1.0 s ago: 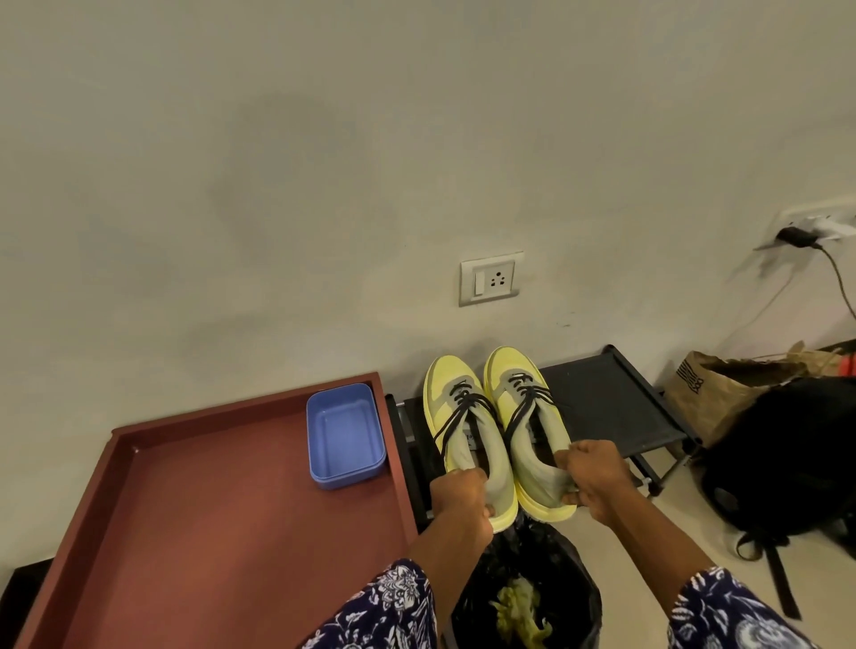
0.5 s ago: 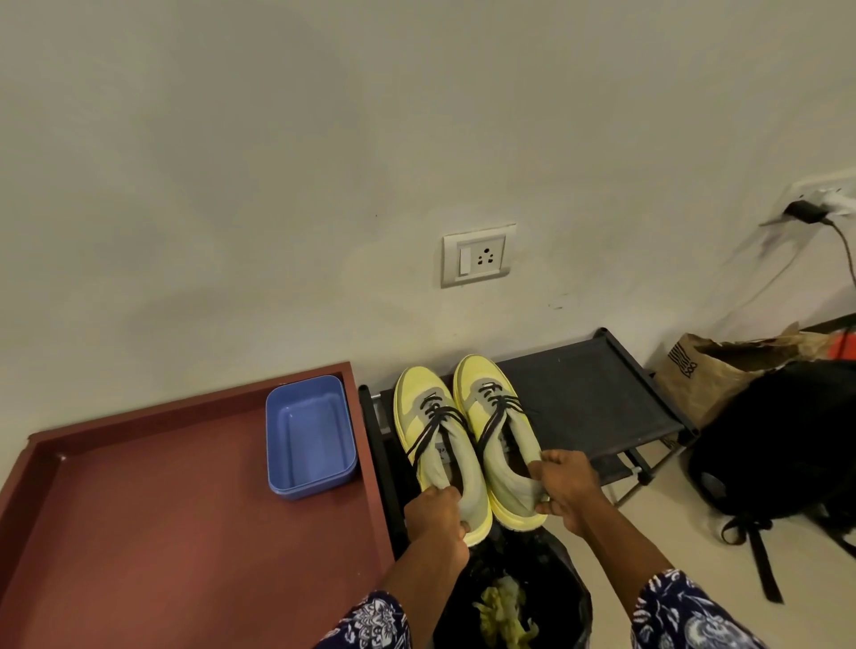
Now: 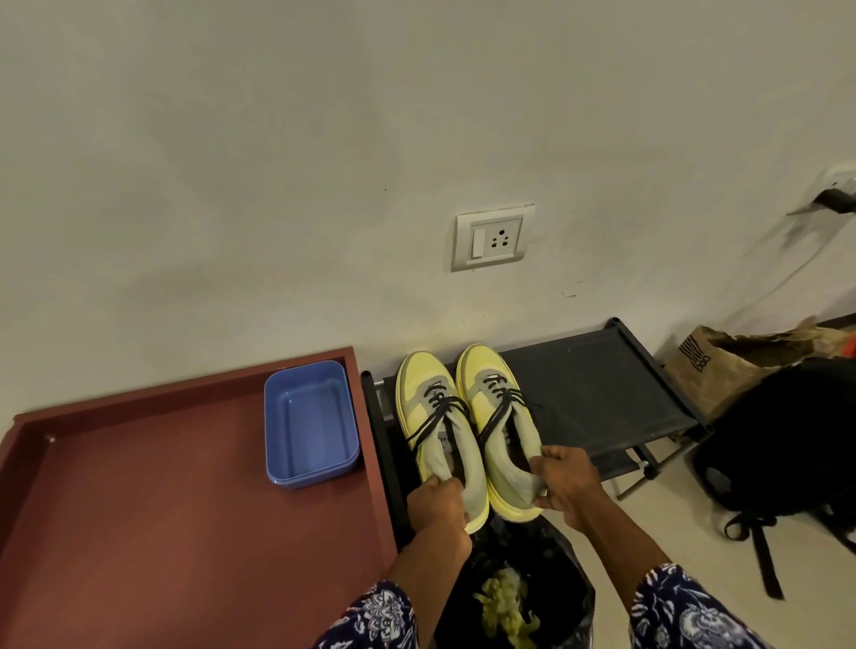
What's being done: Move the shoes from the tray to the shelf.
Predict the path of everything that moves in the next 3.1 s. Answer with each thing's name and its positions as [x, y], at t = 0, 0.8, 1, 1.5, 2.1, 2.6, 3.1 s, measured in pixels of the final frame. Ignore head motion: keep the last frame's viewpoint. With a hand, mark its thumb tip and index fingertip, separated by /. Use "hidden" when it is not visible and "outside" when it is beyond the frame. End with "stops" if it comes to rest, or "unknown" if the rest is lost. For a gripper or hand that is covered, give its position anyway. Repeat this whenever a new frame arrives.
left hand: [460, 489]/[464, 482] [448, 483]/[451, 479] [417, 485]/[417, 476] [296, 512]/[292, 513] [247, 515]/[247, 513] [278, 468]/[272, 464] [278, 484]/[272, 453]
right hand: [527, 462]/[537, 450] [506, 471]/[523, 468] [490, 475]/[515, 462] [335, 501]/[352, 488] [298, 504]/[295, 508] [327, 460]/[318, 476] [331, 469]/[324, 473]

